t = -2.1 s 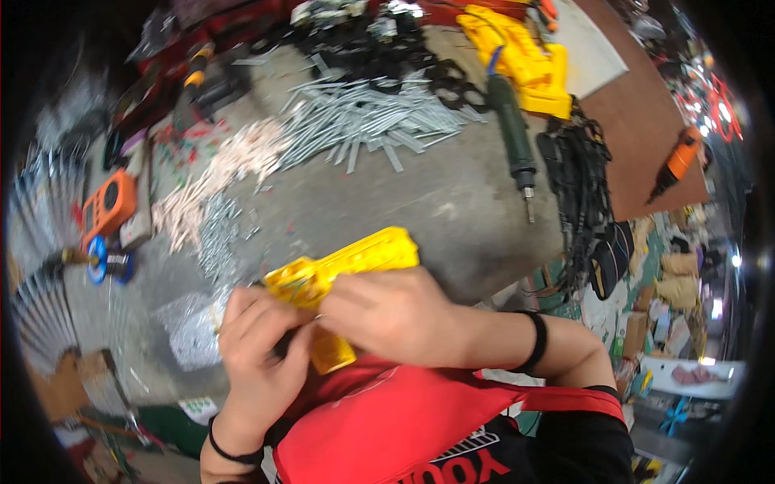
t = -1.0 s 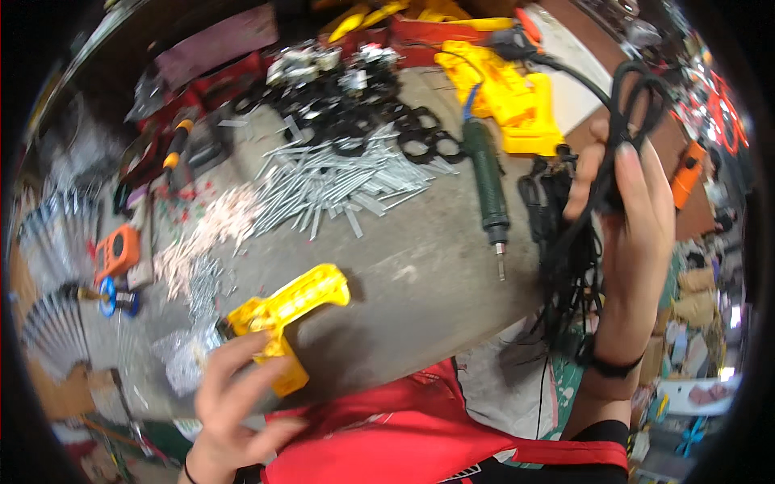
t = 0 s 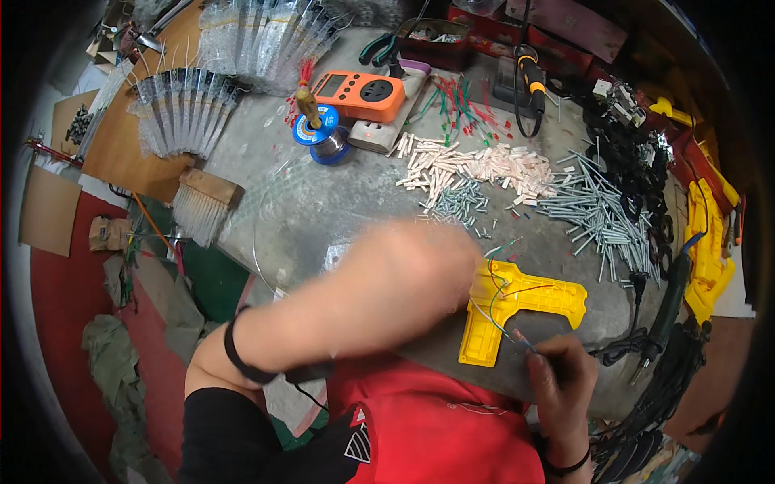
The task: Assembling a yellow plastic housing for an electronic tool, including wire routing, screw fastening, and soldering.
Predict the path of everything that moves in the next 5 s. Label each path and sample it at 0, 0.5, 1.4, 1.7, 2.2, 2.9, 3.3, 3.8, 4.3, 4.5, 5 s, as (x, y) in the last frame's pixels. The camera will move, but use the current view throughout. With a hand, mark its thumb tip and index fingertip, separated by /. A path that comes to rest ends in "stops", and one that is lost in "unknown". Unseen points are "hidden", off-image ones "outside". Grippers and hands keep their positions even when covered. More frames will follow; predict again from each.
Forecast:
white insulating sleeve: hidden (414, 162) (480, 271) (498, 307) (492, 307) (500, 318) (504, 324) (520, 347) (526, 348) (521, 351) (529, 354)
left hand: (466, 289)/(462, 272) (414, 173)/(410, 165) (498, 339)/(517, 331) (508, 319)/(508, 305) (506, 330)/(505, 319) (502, 339)/(508, 330) (508, 351)/(514, 339) (506, 348)/(508, 336) (515, 352)/(517, 343) (510, 359)/(517, 349) (508, 355)/(520, 346)
right hand: (524, 363)/(528, 357) (528, 328)/(531, 320) (527, 348)/(522, 347) (532, 341)/(530, 337) (525, 340)/(524, 340) (521, 342)/(526, 341) (529, 353)/(536, 351) (528, 361)/(538, 357) (539, 368)/(545, 358) (537, 366)/(541, 356) (531, 370)/(542, 357)

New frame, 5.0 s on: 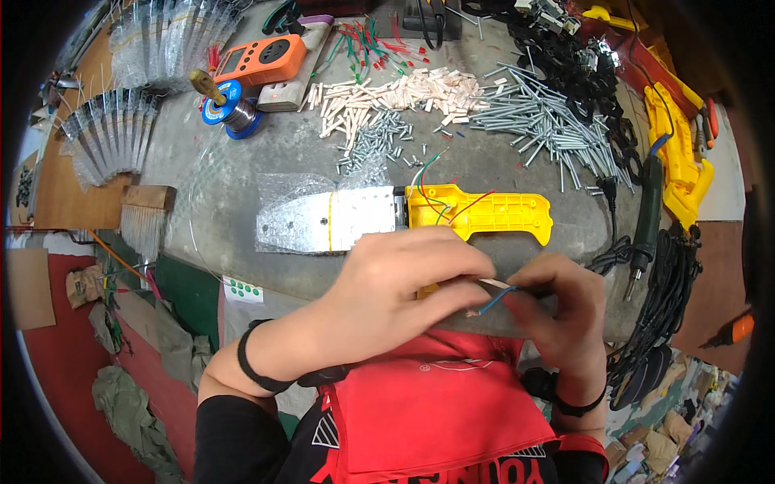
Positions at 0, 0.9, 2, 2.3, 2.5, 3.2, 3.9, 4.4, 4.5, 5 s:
black power cord: (612, 257) (600, 257) (592, 252) (579, 253) (593, 249) (601, 261) (603, 262) (619, 266) (621, 268) (609, 265)
white insulating sleeve: (494, 284) (475, 287) hidden hidden hidden hidden hidden hidden (445, 286) (444, 298)
left hand: (470, 290)/(481, 276) (439, 297)/(435, 248) (412, 265)/(417, 246) (406, 251)/(409, 238) (405, 250)/(418, 228) (381, 242)/(390, 241) (378, 242)/(384, 241) (375, 256)/(391, 244) (379, 252)/(392, 230) (416, 216)/(426, 209)
right hand: (505, 302)/(513, 285) (482, 304)/(489, 296) (452, 258)/(451, 245) (436, 256)/(437, 248) (432, 248)/(437, 240) (399, 244)/(403, 243) (396, 248)/(405, 235) (420, 266)/(435, 245) (449, 262)/(456, 241) (471, 299)/(477, 289)

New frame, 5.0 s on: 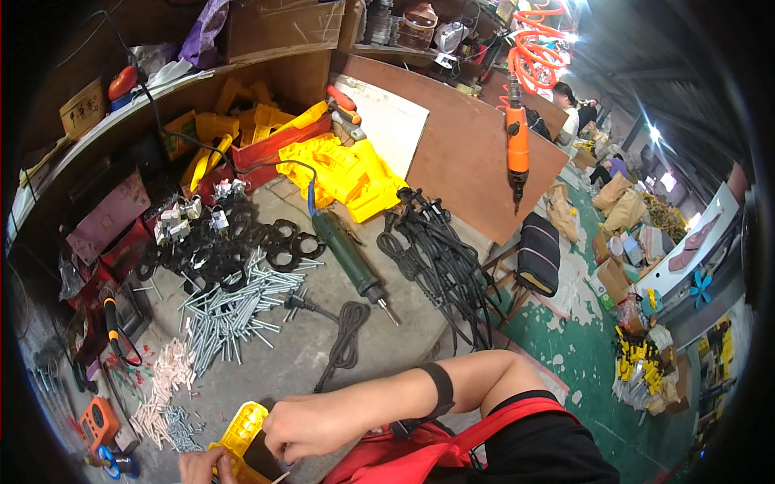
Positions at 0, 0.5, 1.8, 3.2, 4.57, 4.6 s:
black power cord: (346, 338) (324, 342) (309, 363) (310, 396) (325, 369) (325, 369)
black and orange soldering iron: (113, 327) (113, 327) (113, 327) (113, 327) (133, 368) (140, 378)
left hand: (222, 458)/(219, 452) (238, 450)/(232, 447) (249, 453)/(241, 450) (254, 481)/(232, 474) (183, 465)/(178, 458) (182, 462)/(177, 455)
right hand: (293, 463)/(292, 454) (300, 446)/(293, 448) (258, 442)/(255, 432) (250, 414)/(276, 402) (104, 346)/(108, 324) (108, 355)/(116, 335)

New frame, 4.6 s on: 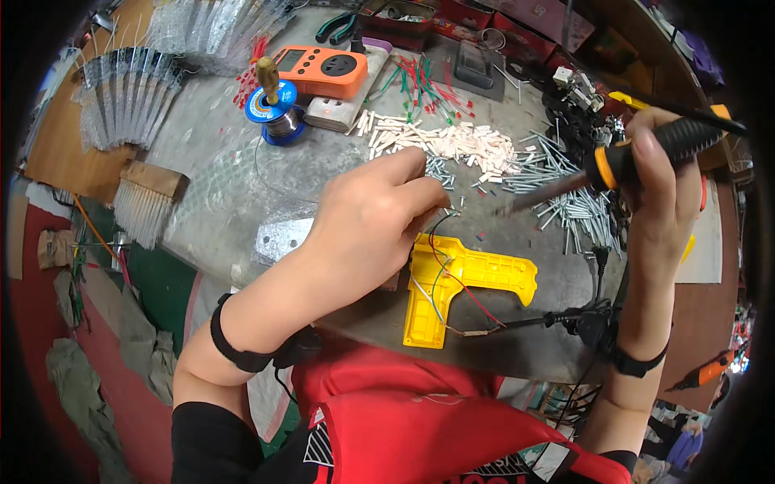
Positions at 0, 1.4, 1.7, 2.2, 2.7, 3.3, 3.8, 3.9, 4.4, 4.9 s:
black and orange soldering iron: (612, 166) (672, 294) (643, 270) (639, 268) (639, 268) (646, 271) (590, 284) (582, 280) (578, 280) (574, 281)
strand of solder wire: (269, 184) (321, 228) (337, 231) (350, 233) (353, 231) (330, 239) (293, 246) (300, 245) (302, 240) (250, 194)
left hand: (419, 210)/(434, 202) (452, 333)/(474, 327) (472, 309)/(488, 298) (481, 310)/(494, 295) (479, 310)/(493, 294) (462, 304)/(475, 291) (411, 310)/(428, 298) (415, 310)/(431, 298) (416, 313)/(435, 302) (321, 225)/(327, 210)
right hand: (640, 126)/(631, 121) (733, 261)/(715, 232) (687, 229)/(668, 215) (674, 230)/(662, 217) (675, 228)/(662, 216) (685, 235)/(668, 218) (633, 252)/(615, 241) (623, 251)/(607, 241) (615, 252)/(599, 243) (614, 251)/(598, 245)

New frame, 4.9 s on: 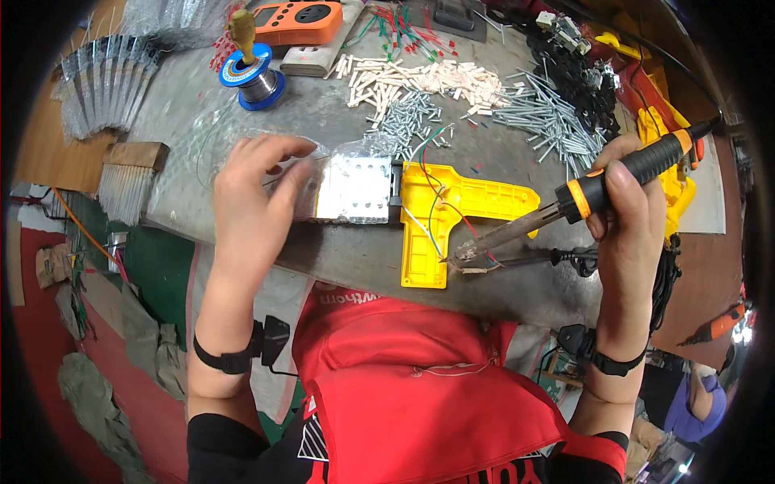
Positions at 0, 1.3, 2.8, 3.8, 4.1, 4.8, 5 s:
black power cord: (584, 259) (601, 240) (599, 226) (600, 205) stops
black and orange soldering iron: (581, 198) (484, 0) stops
strand of solder wire: (224, 143) (229, 194) stops
white insulating sleeve: (473, 270) (463, 235) hidden (445, 260) stops
left hand: (301, 168)/(305, 150) (439, 238)/(454, 221) (442, 244)/(448, 222) (430, 177)/(430, 168) stops
right hand: (620, 162)/(602, 162) (480, 273)/(486, 244) (460, 250)/(464, 232) (476, 157)/(473, 153) (476, 161)/(469, 155) (478, 161)/(476, 149) (477, 166)/(475, 153)

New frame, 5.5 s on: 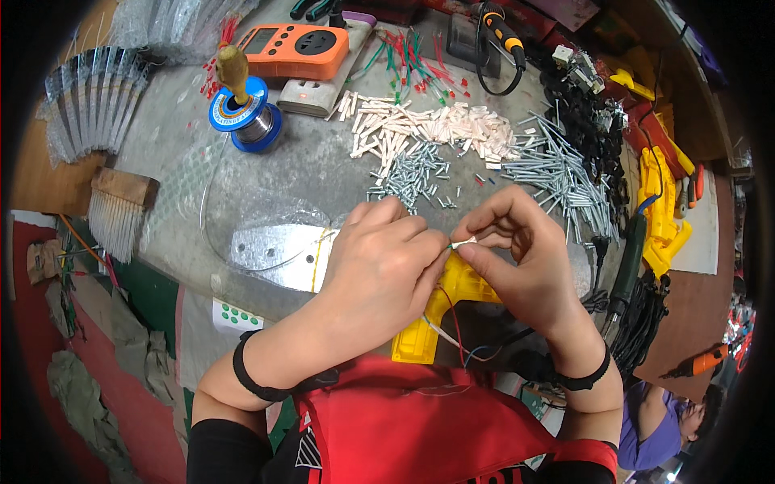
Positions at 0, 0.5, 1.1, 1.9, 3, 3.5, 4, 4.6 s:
yellow tool housing with metal plate: (448, 278) (448, 278) (448, 278) (448, 278) (448, 278) (453, 282) (443, 280) (420, 268)
black power cord: (593, 298) (593, 298) (593, 298) (593, 298) (593, 298) (591, 315) (610, 298) (582, 301)
white insulating sleeve: (464, 243) (419, 261) (430, 240) (430, 240) (430, 240) (430, 240) (430, 240) hidden
white insulating sleeve: hidden hidden (508, 152) (523, 277) (503, 285) hidden hidden hidden
left hand: (434, 258)/(434, 248) (418, 267)/(422, 227) (423, 254)/(434, 219) (484, 290)/(488, 284) (477, 288)/(482, 286) (458, 320)/(469, 280) (429, 276)/(440, 260) (388, 303)/(387, 241)
right hand: (467, 247)/(477, 223) (503, 217)/(492, 199) (515, 162)/(516, 149) (518, 281)/(529, 276) (511, 290)/(512, 276) (541, 316)/(559, 294) (545, 274)/(549, 257) (565, 70)/(565, 52)

